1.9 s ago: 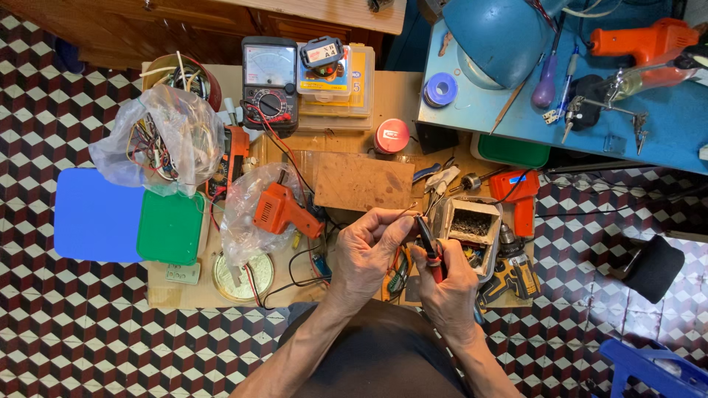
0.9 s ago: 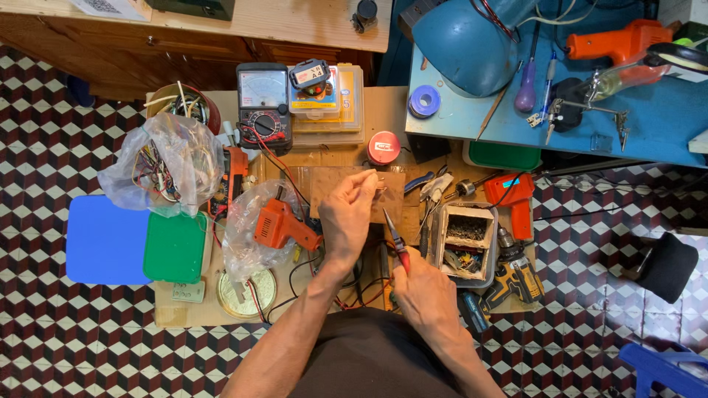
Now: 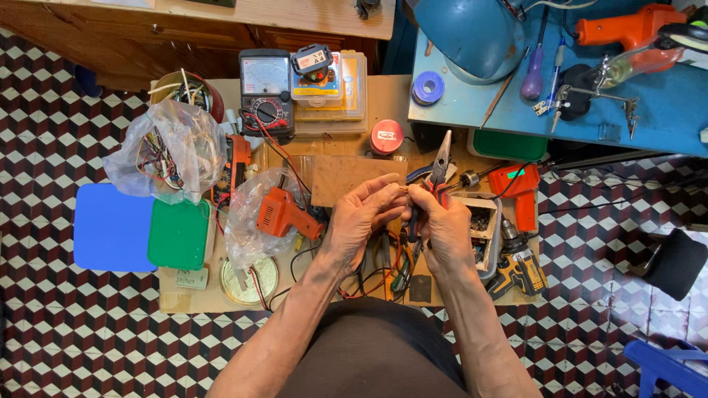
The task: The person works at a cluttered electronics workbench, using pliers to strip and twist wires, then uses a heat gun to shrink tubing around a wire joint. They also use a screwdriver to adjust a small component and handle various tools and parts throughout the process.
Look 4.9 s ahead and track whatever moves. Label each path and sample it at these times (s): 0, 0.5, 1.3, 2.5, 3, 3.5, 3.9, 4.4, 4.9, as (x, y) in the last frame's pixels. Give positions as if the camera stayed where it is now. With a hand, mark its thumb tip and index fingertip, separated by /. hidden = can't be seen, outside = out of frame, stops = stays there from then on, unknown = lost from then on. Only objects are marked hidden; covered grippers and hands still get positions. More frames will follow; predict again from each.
red and black needle-nose pliers: (435, 185) (426, 190) (401, 232) (393, 230) (396, 219) (396, 218) (396, 217) (403, 220) (405, 221)
small bent copper wire: (404, 189) (397, 191) (379, 176) (378, 184) (377, 177) (378, 175) (378, 177) (388, 179) (394, 182)
left hand: (388, 188)/(397, 181) (389, 187)/(398, 186) (371, 181)/(377, 173) (366, 177)/(370, 177) (371, 182)/(371, 180) (370, 184)/(370, 184) (374, 187)/(373, 183) (382, 190)/(378, 183) (388, 194)/(388, 180)
right hand: (417, 188)/(413, 192) (410, 194)/(407, 200) (396, 243)/(384, 252) (387, 246)/(375, 252) (387, 231)/(382, 244) (384, 227)/(376, 233) (385, 226)/(375, 237) (390, 224)/(384, 243) (401, 225)/(389, 248)

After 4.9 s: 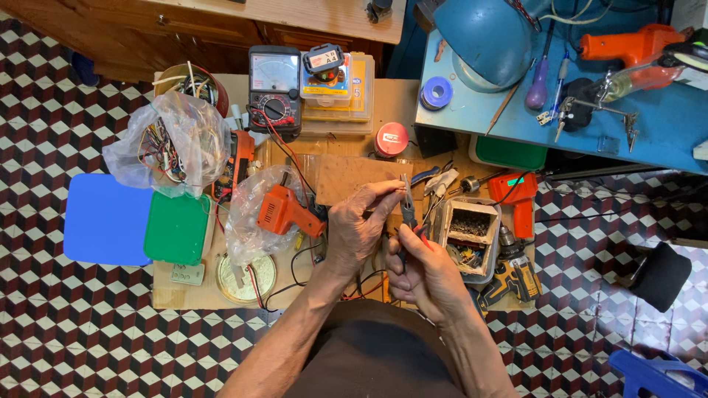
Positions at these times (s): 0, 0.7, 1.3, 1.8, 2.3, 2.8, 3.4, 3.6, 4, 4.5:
red and black needle-nose pliers: (410, 224) (392, 248) (377, 238) (383, 193) (379, 189) stops
small bent copper wire: (404, 185) (372, 184) (311, 232) (321, 297) (291, 298) (264, 326) (294, 274) (296, 282) (335, 201) (374, 219)
orange soldering gun with vent slots: (284, 211) (284, 211) (284, 211) (284, 211) (284, 211) (284, 211) (294, 210) (296, 203) (292, 218) (306, 221)
clear plastic bag of small parts: (260, 213) (260, 213) (260, 213) (260, 213) (260, 213) (260, 213) (260, 213) (260, 213) (262, 205) (277, 179)
left hand: (398, 197)/(398, 182) (366, 194)/(374, 186) (323, 240)/(308, 206) (345, 293)/(345, 283) (315, 302)/(311, 297) (273, 335)/(246, 315) (298, 218)/(276, 195) (301, 211)/(282, 193) (286, 227)/(285, 209) (293, 237)/(290, 190)
right hand: (409, 228)/(395, 250) (392, 248)/(368, 265) (359, 257)/(359, 252) (366, 208)/(379, 186) (341, 278)/(335, 275) (296, 302)/(292, 299) (330, 265)/(332, 260) (335, 276)/(334, 272) (364, 214)/(368, 208) (375, 200)/(385, 200)

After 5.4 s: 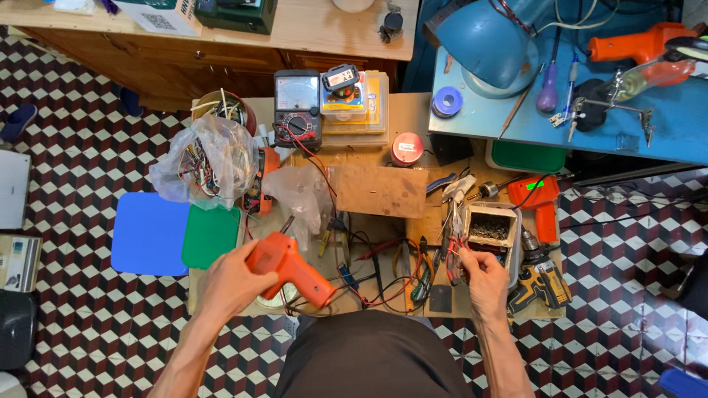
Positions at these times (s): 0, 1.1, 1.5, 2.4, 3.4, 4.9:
red and black needle-nose pliers: (454, 243) (431, 250) (431, 250) hidden hidden hidden
small bent copper wire: (456, 248) (453, 200) (466, 146) (476, 114) (476, 114) hidden
orange soldering gun with vent slots: (281, 262) (390, 199) (375, 201) stops
clear plastic bag of small parts: (299, 196) (307, 191) (310, 207) (285, 248) (274, 251) (300, 256)
left hand: (276, 276)/(259, 238) (381, 210)/(377, 167) (326, 217)/(318, 189) (276, 232)/(282, 235) (281, 261)/(283, 247) (304, 243)/(311, 233)
right hand: (463, 252)/(461, 258) (461, 199)/(458, 199) (478, 147)/(475, 150) (298, 250)/(306, 235) (283, 265)/(278, 261) (323, 252)/(324, 248)

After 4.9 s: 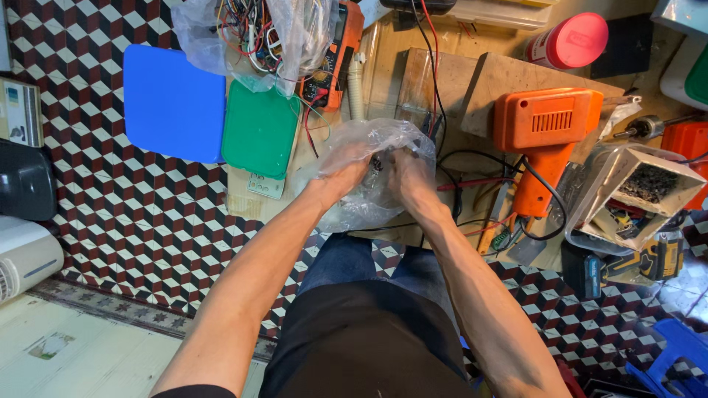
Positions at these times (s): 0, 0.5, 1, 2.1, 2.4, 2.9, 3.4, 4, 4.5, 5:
tiny metal component: hidden hidden (390, 171) (373, 173) (372, 174) (372, 175) (368, 173) (363, 175) (358, 169) (354, 173)
left hand: (371, 154)/(383, 142) (376, 157)/(378, 145) (384, 173)/(384, 170) (363, 171)/(374, 173) (359, 173)/(372, 177) (358, 173)/(373, 177) (354, 172)/(373, 176) (351, 174)/(366, 176) (347, 169)/(357, 173) (350, 168)/(348, 166)
right hand: (393, 168)/(393, 163) (396, 176)/(401, 170) (401, 173)/(392, 165) (400, 171)/(382, 165) (400, 171)/(381, 165) (391, 171)/(381, 168) (396, 166)/(385, 169) (397, 164)/(385, 169) (399, 165)/(385, 167) (396, 164)/(379, 168)

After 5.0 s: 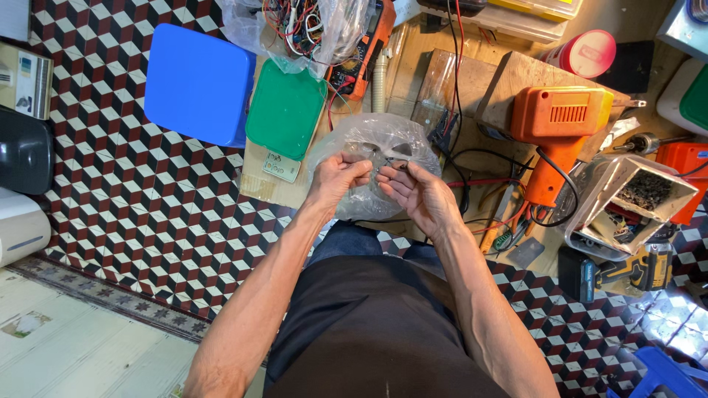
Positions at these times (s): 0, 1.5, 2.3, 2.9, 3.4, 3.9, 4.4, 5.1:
clear plastic bag of small parts: (375, 164) (383, 172) (385, 176) (387, 174) (382, 177) (387, 181) stops
left hand: (367, 162)/(364, 161) (378, 156)/(377, 153) (380, 150)/(391, 137) (392, 154)/(404, 137) (377, 165)/(384, 156) (378, 154)/(387, 144) (382, 170)/(388, 170) (391, 159)/(391, 160)
right hand: (413, 161)/(396, 164) (409, 173)/(406, 165) (401, 188)/(397, 184) (410, 170)/(413, 168) (398, 188)/(395, 179) (403, 201)/(406, 190) (418, 179)/(422, 178) (416, 178)/(419, 190)

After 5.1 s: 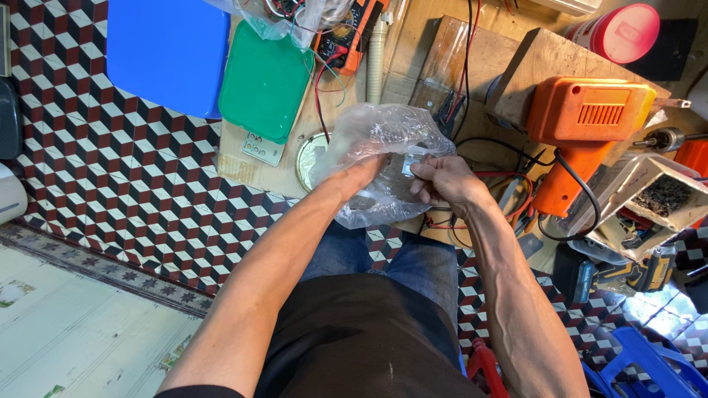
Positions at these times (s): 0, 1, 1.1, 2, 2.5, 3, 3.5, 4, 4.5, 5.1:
clear plastic bag of small parts: (383, 164) (381, 162) (381, 162) (388, 159) (386, 154) (391, 153) (389, 157) (384, 153) (393, 148) (393, 148)
tiny metal component: hidden hidden hidden hidden hidden hidden hidden hidden (392, 160) outside
left hand: (387, 144)/(387, 144) (388, 139)/(386, 139) (387, 133)/(384, 133) (379, 120)/(381, 119) (379, 112)/(385, 114) (379, 122)/(387, 119) (372, 117)/(378, 115) (367, 105)/(374, 104) (378, 155)/(393, 146) outside
right hand: (414, 166)/(416, 179) (417, 163)/(418, 176) (416, 162)/(417, 174) (396, 143)/(396, 138) (407, 133)/(406, 125) (403, 141)/(400, 139) (411, 151)/(402, 135) (398, 144)/(387, 122) (403, 166)/(400, 176) outside

